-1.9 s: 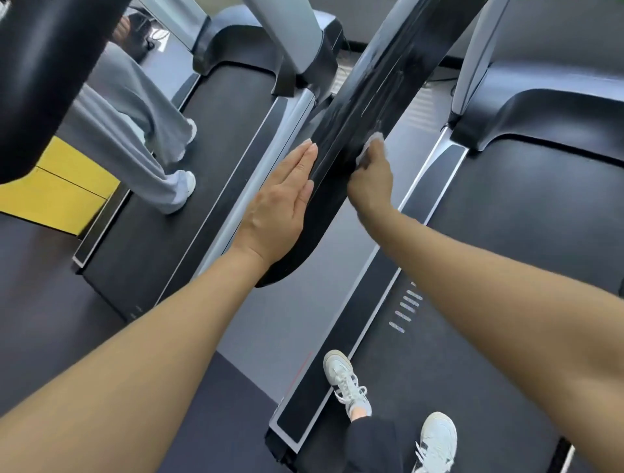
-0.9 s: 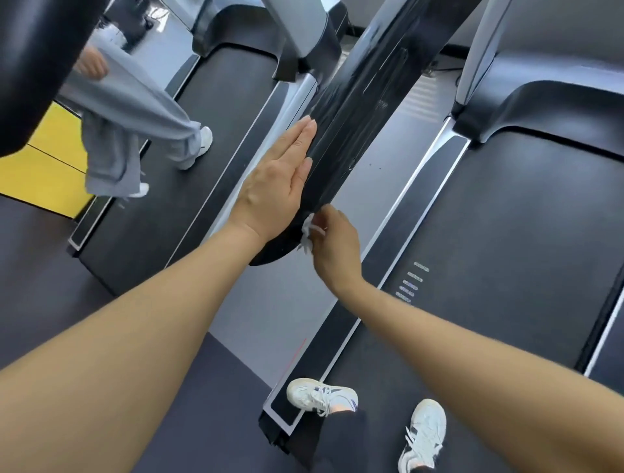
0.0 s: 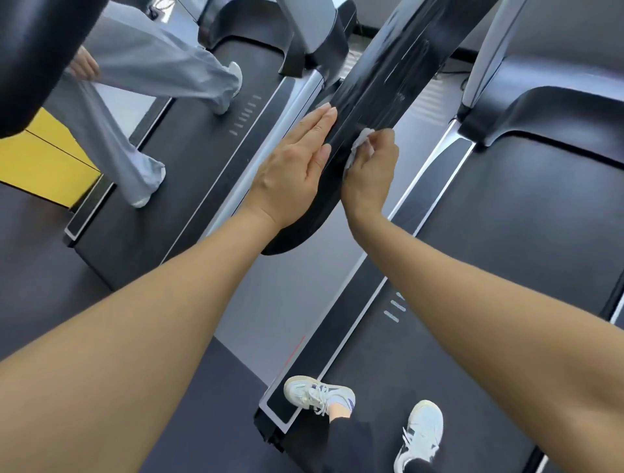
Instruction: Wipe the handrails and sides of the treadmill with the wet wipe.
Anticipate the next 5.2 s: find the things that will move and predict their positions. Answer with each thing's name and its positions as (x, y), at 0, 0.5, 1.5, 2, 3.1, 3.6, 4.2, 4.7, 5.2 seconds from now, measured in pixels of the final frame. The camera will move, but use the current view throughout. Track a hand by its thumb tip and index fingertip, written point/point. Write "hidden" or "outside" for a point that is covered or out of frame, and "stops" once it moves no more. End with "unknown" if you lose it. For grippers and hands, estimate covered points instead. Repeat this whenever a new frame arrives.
white wet wipe: (358, 146) (313, 206) (291, 239) (289, 249) (377, 155) (486, 52) outside (446, 33) (369, 126)
left hand: (322, 142)/(327, 108) (287, 179)/(295, 150) (288, 177)/(295, 151) (287, 178)/(294, 152) (332, 122)/(337, 106) outside outside outside (343, 97)/(355, 68)
right hand: (368, 142)/(363, 146) (321, 196)/(316, 202) (296, 230)/(293, 240) (299, 238)/(291, 246) (395, 139)/(392, 143) (514, 21)/(512, 29) outside (441, 38)/(451, 23) (362, 126)/(366, 115)

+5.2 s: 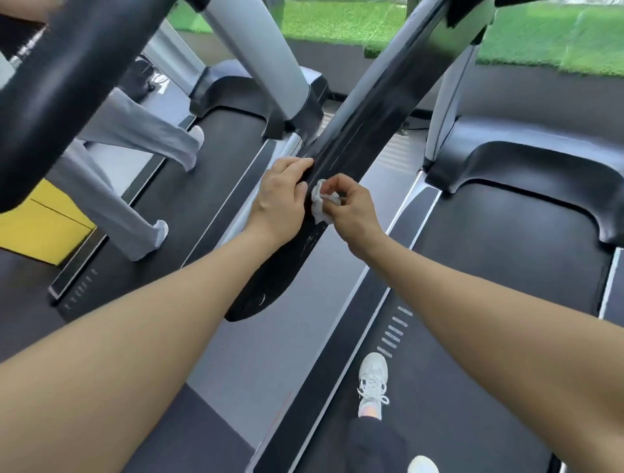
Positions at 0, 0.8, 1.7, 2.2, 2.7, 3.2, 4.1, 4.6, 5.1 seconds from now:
white wet wipe: (321, 202) (278, 295) (336, 210) (290, 284) (263, 304) (301, 262) (406, 155) (393, 142) (406, 124)
left hand: (297, 180)/(306, 157) (274, 224)/(282, 203) (320, 163)/(325, 136) (272, 231)/(273, 204) (243, 256)/(253, 235) (279, 224)/(291, 215) (388, 98)/(404, 66) (414, 52)/(432, 11) (410, 57)/(429, 16)
right hand: (316, 201)/(316, 195) (283, 286)/(279, 282) (329, 199)/(329, 201) (289, 274)/(284, 277) (260, 290)/(260, 296) (307, 254)/(301, 243) (415, 150)/(413, 153) (392, 147)/(391, 134) (401, 120)/(400, 109)

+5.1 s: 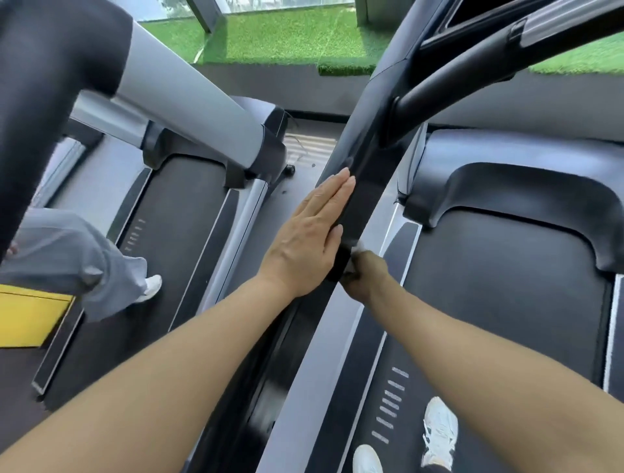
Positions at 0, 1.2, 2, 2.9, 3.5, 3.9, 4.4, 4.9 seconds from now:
white wet wipe: (352, 259) (357, 253) (295, 385) (315, 340) (303, 372) (281, 411) (279, 419) outside
left hand: (333, 224)/(348, 175) (332, 222)/(348, 175) (273, 343)/(276, 296) (267, 358)/(268, 310) (268, 357)/(267, 310) outside/(209, 433) outside/(206, 446) outside/(205, 446)
right hand: (347, 251)/(342, 245) (348, 243)/(341, 236) (293, 367)/(286, 369) (301, 329)/(300, 332) (294, 359)/(290, 367) (268, 400)/(262, 402) (266, 411)/(264, 420) (244, 459)/outside

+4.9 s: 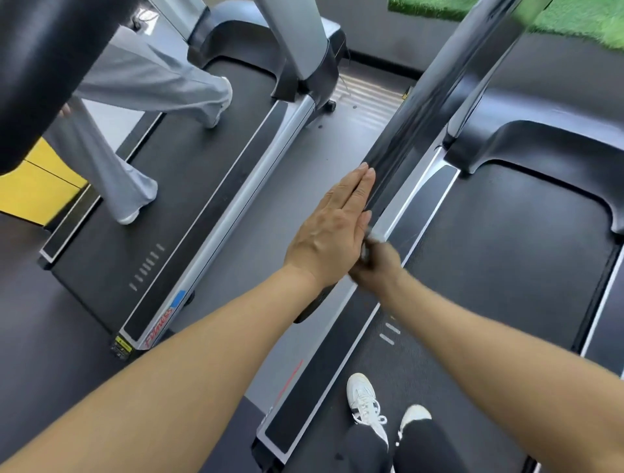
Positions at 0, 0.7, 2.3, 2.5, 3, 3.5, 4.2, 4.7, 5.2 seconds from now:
white wet wipe: (369, 245) (344, 279) (410, 248) (401, 226) (385, 202) (438, 79) outside outside outside
left hand: (367, 207)/(367, 168) (344, 229)/(345, 190) (344, 234)/(346, 194) (346, 230)/(351, 190) (305, 178)/(329, 166) (320, 81)/(343, 57) outside outside outside
right hand: (355, 231)/(358, 232) (338, 266)/(334, 260) (408, 259)/(429, 249) (407, 216)/(404, 221) (398, 197)/(384, 195) (458, 53)/(445, 65) outside outside outside

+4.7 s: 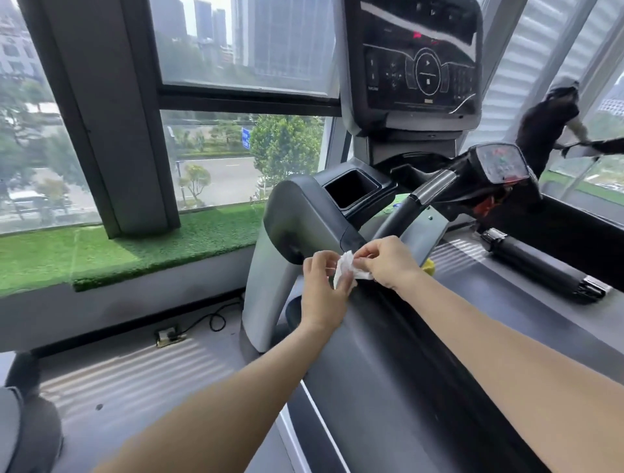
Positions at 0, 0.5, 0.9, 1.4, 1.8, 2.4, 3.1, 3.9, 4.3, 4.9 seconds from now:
white wet wipe: (348, 269) (326, 231) (328, 259) (325, 271) (324, 292) (318, 280) (320, 250) (380, 309) (359, 281) (367, 316)
left hand: (348, 269)/(340, 260) (329, 233)/(326, 238) (332, 264)/(330, 265) (330, 273)/(328, 275) (328, 291)/(331, 288) (326, 270)/(329, 280) (322, 251)/(322, 256) (375, 312)/(380, 317) (357, 283)/(360, 287) (367, 322)/(362, 321)
right hand: (353, 261)/(351, 262) (365, 251)/(362, 248) (358, 250)/(356, 250) (358, 247)/(355, 248) (359, 246)/(356, 247) (358, 245)/(356, 246) (359, 245)/(356, 246) (402, 296)/(400, 278) stops

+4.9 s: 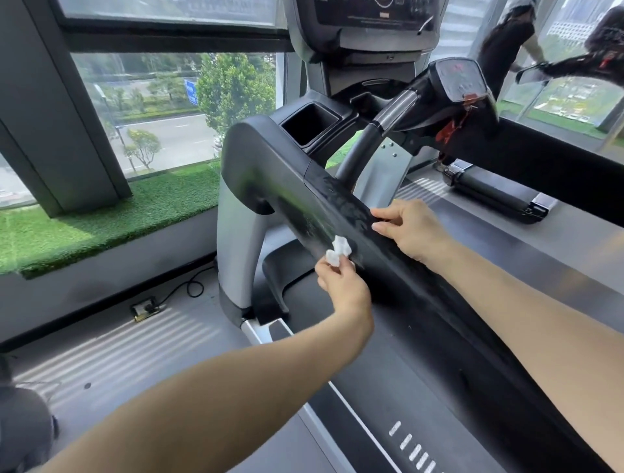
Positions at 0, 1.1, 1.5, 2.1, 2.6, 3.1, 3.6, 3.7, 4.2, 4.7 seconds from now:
white wet wipe: (338, 251) (319, 273) (314, 265) (339, 298) (367, 300) (368, 257) (345, 233) (354, 244) (346, 220) (389, 225)
left hand: (339, 256)/(335, 256) (322, 269)/(325, 267) (323, 265)/(320, 264) (337, 283)/(344, 286) (371, 294)/(371, 295) (369, 263)/(374, 268) (346, 238)/(349, 242) (354, 250)/(360, 256) (344, 226)/(350, 230) (380, 225)/(382, 229)
right hand: (371, 224)/(371, 208) (372, 221)/(372, 206) (371, 222)/(371, 207) (371, 222)/(372, 209) (411, 263)/(397, 235) (449, 309)/(426, 265) (447, 311)/(425, 265) (446, 311)/(424, 265) (442, 311)/(421, 258) (440, 313)/(423, 257)

